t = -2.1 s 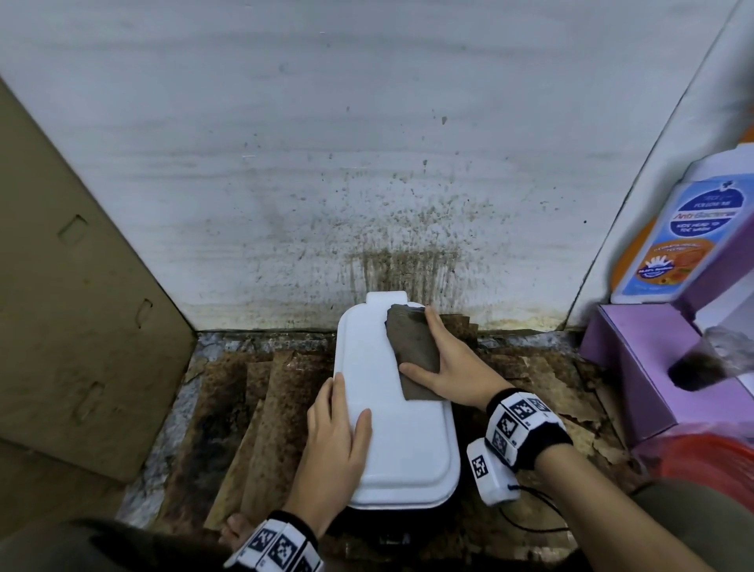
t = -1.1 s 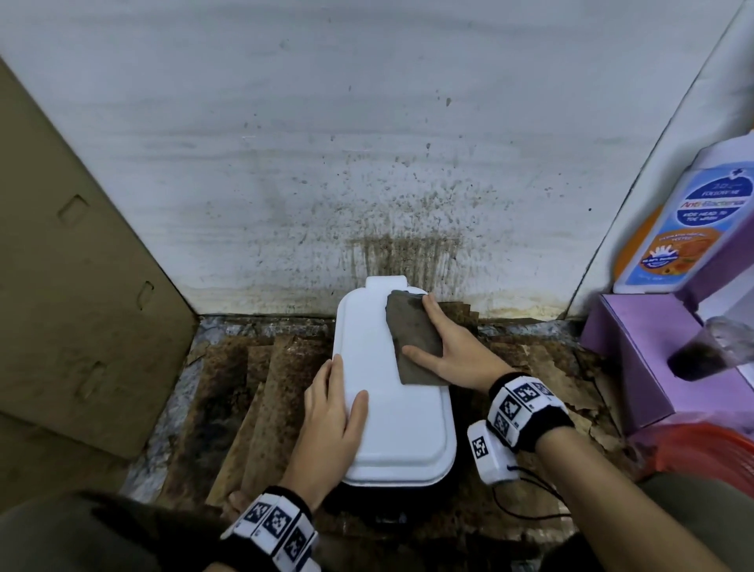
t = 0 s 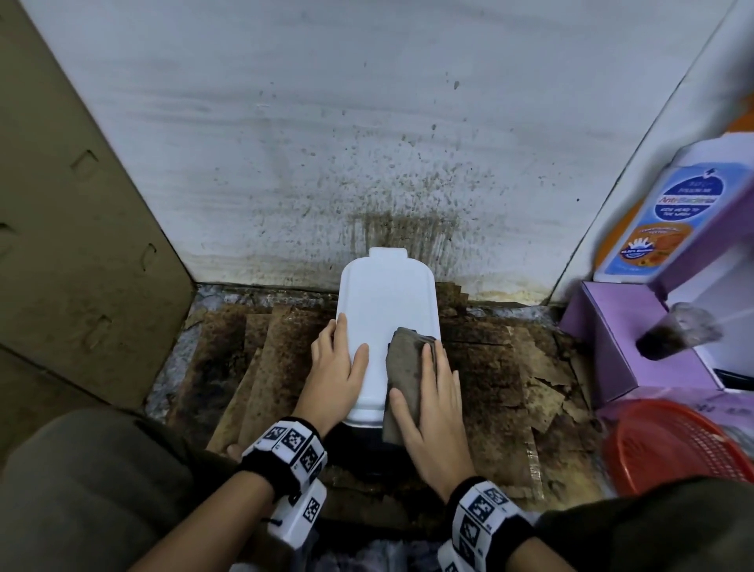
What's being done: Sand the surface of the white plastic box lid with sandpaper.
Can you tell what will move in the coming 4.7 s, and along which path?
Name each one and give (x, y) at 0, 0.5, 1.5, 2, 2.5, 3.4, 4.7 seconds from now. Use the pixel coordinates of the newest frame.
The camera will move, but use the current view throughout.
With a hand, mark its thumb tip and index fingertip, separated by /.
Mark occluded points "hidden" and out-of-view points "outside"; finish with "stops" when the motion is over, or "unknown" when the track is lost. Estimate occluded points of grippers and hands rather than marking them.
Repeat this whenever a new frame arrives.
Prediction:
folded gray sandpaper: (406, 377) (407, 364) (398, 324) (392, 362) (397, 337) (406, 349) (433, 363)
left hand: (362, 345)/(341, 314) (361, 345)/(339, 315) (352, 352)/(344, 317) (350, 352)/(344, 318) (351, 352)/(343, 316) (354, 351)/(348, 317) (347, 346)/(338, 314)
right hand: (398, 389)/(428, 345) (399, 376)/(421, 333) (382, 333)/(391, 294) (378, 380)/(387, 338) (385, 351)/(393, 312) (399, 362)/(407, 324) (440, 353)/(448, 330)

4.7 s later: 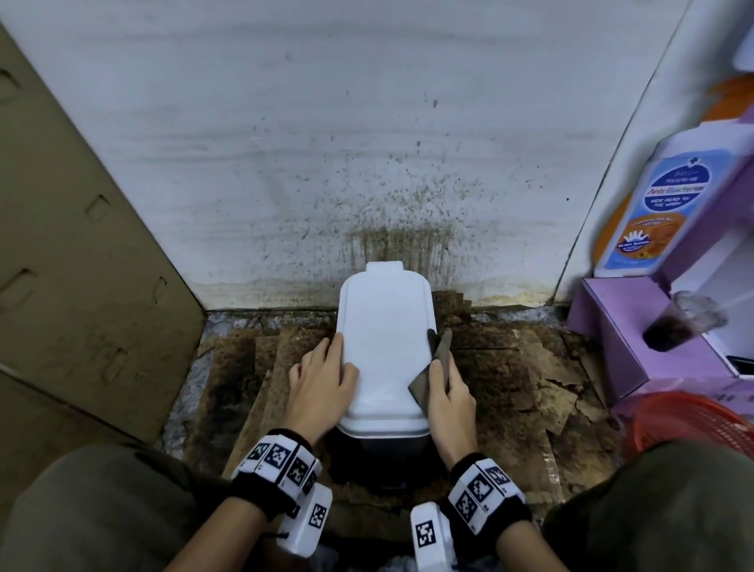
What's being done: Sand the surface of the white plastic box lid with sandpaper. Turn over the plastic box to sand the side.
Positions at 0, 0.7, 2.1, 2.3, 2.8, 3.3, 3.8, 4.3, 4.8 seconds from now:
white lidded plastic box: (385, 360) (347, 355) (327, 358) stops
folded gray sandpaper: (432, 369) (397, 374) (337, 381) (369, 395) (348, 391) (366, 401) (372, 400) (350, 391) (385, 405)
left hand: (348, 358)/(338, 329) (368, 347)/(353, 314) (304, 348)/(295, 324) stops
right hand: (437, 359)/(445, 336) (402, 364)/(383, 359) (338, 385)/(345, 356) (371, 397)/(379, 373) (349, 394)/(360, 368) (371, 407)/(376, 380) (373, 400)/(383, 380) (354, 397)/(360, 368) (386, 410)/(396, 392)

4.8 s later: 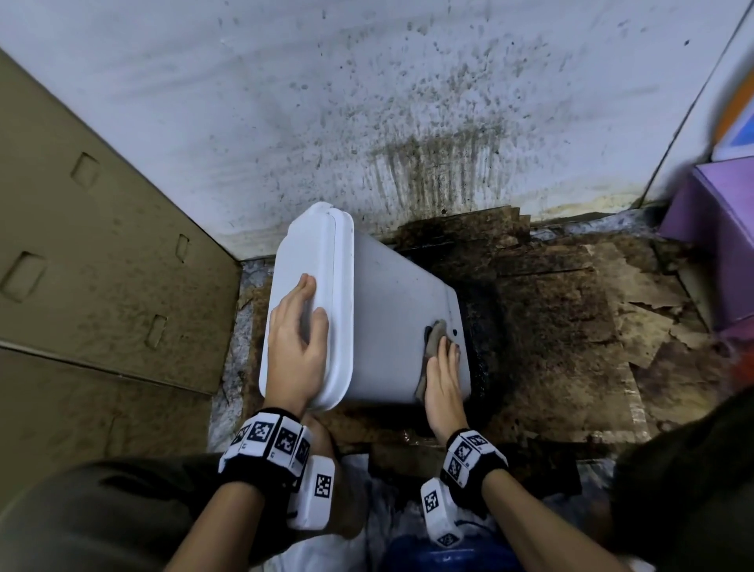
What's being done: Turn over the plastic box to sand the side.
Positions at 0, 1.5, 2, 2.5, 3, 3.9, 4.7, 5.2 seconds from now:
folded gray sandpaper: (432, 354) (360, 345) (426, 353) (376, 342) (406, 342) (376, 331) (385, 280) (436, 304)
right hand: (433, 361)/(443, 339) (362, 357)/(369, 317) (425, 357)/(436, 331) (375, 345)/(386, 313) (408, 349)/(415, 319) (374, 345)/(385, 308) (385, 288)/(393, 260) (432, 308)/(444, 292)

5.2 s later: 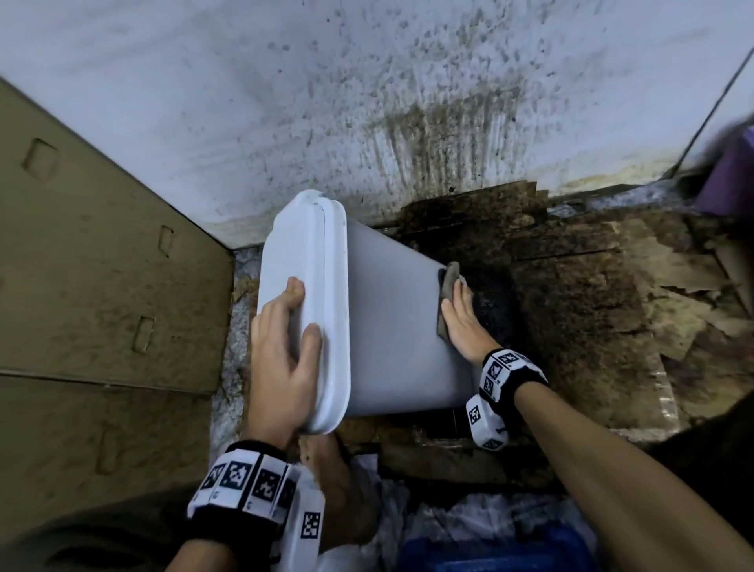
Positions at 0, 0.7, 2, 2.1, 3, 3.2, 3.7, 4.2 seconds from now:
folded gray sandpaper: (447, 297) (374, 275) (370, 271) (380, 271) (407, 309) (374, 338) (432, 357) (433, 354)
right hand: (443, 304)/(456, 284) (372, 284)/(385, 248) (369, 278)/(378, 242) (380, 279)/(390, 246) (402, 323)/(418, 293) (369, 356)/(383, 313) (435, 375)/(443, 339) (428, 377)/(430, 350)

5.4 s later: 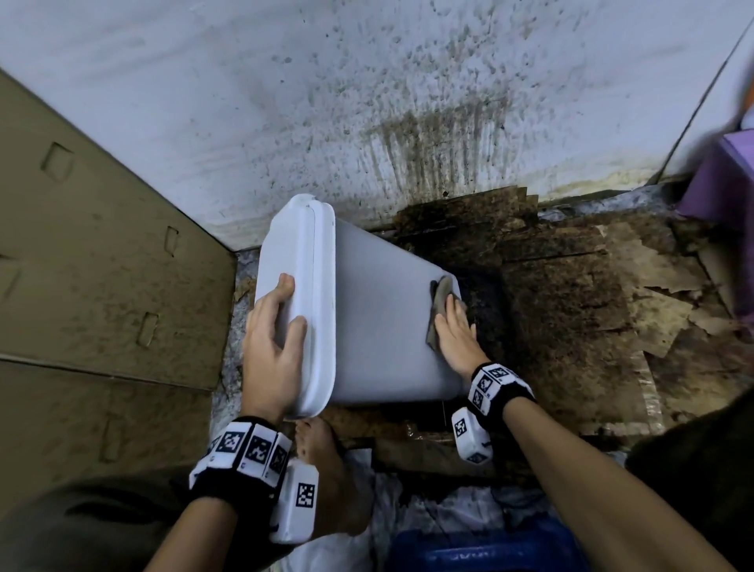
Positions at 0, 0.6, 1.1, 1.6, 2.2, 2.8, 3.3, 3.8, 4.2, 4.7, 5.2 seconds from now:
folded gray sandpaper: (438, 309) (378, 341) (424, 356) (423, 353) (368, 343) (355, 324) (360, 265) (375, 268) (371, 332) (421, 334) (431, 334)
left hand: (296, 317)/(292, 282) (305, 315)/(301, 280) (306, 317)/(298, 279) (305, 315)/(299, 278) (316, 313)/(308, 274) (307, 309)/(318, 273) (324, 309)/(330, 271) (338, 306)/(345, 269) (328, 308)/(336, 271) (331, 307)/(334, 270) (335, 306)/(337, 269)
right hand: (439, 314)/(449, 295) (379, 358)/(384, 319) (426, 372)/(434, 338) (427, 364)/(434, 344) (365, 347)/(377, 307) (360, 317)/(363, 280) (354, 262)/(377, 228) (369, 270)/(388, 233) (373, 340)/(384, 295) (423, 334)/(431, 306) (429, 331)/(434, 311)

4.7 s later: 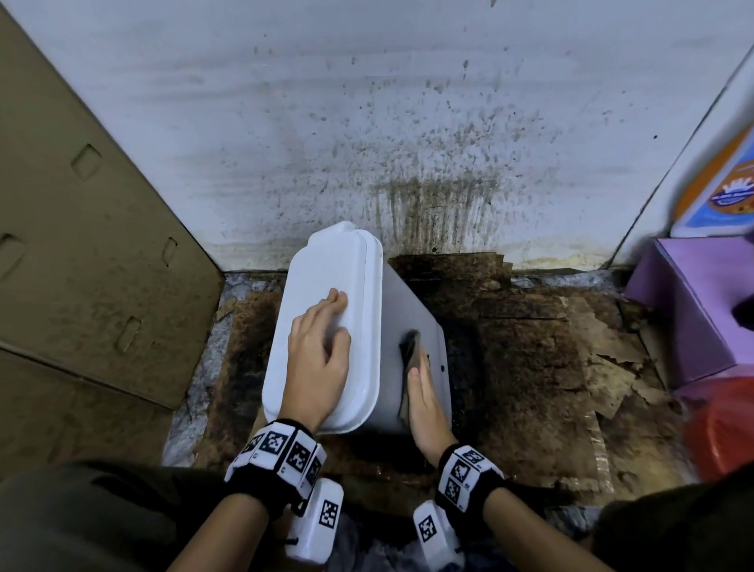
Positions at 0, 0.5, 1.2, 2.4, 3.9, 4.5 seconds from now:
white lidded plastic box: (351, 335) (355, 337) (373, 344) (426, 347) (427, 345) (439, 353)
folded gray sandpaper: (409, 368) (417, 369) (424, 330) (492, 339) (503, 260) (560, 308)
left hand: (340, 328)/(346, 297) (345, 328)/(350, 296) (400, 338)/(397, 300) (395, 335)/(375, 342) (371, 366)/(373, 357) (348, 325)/(342, 306)
right hand: (412, 367)/(420, 343) (417, 365)/(421, 349) (429, 325)/(429, 296) (489, 339)/(488, 313) (502, 256)/(493, 247) (566, 314)/(565, 303)

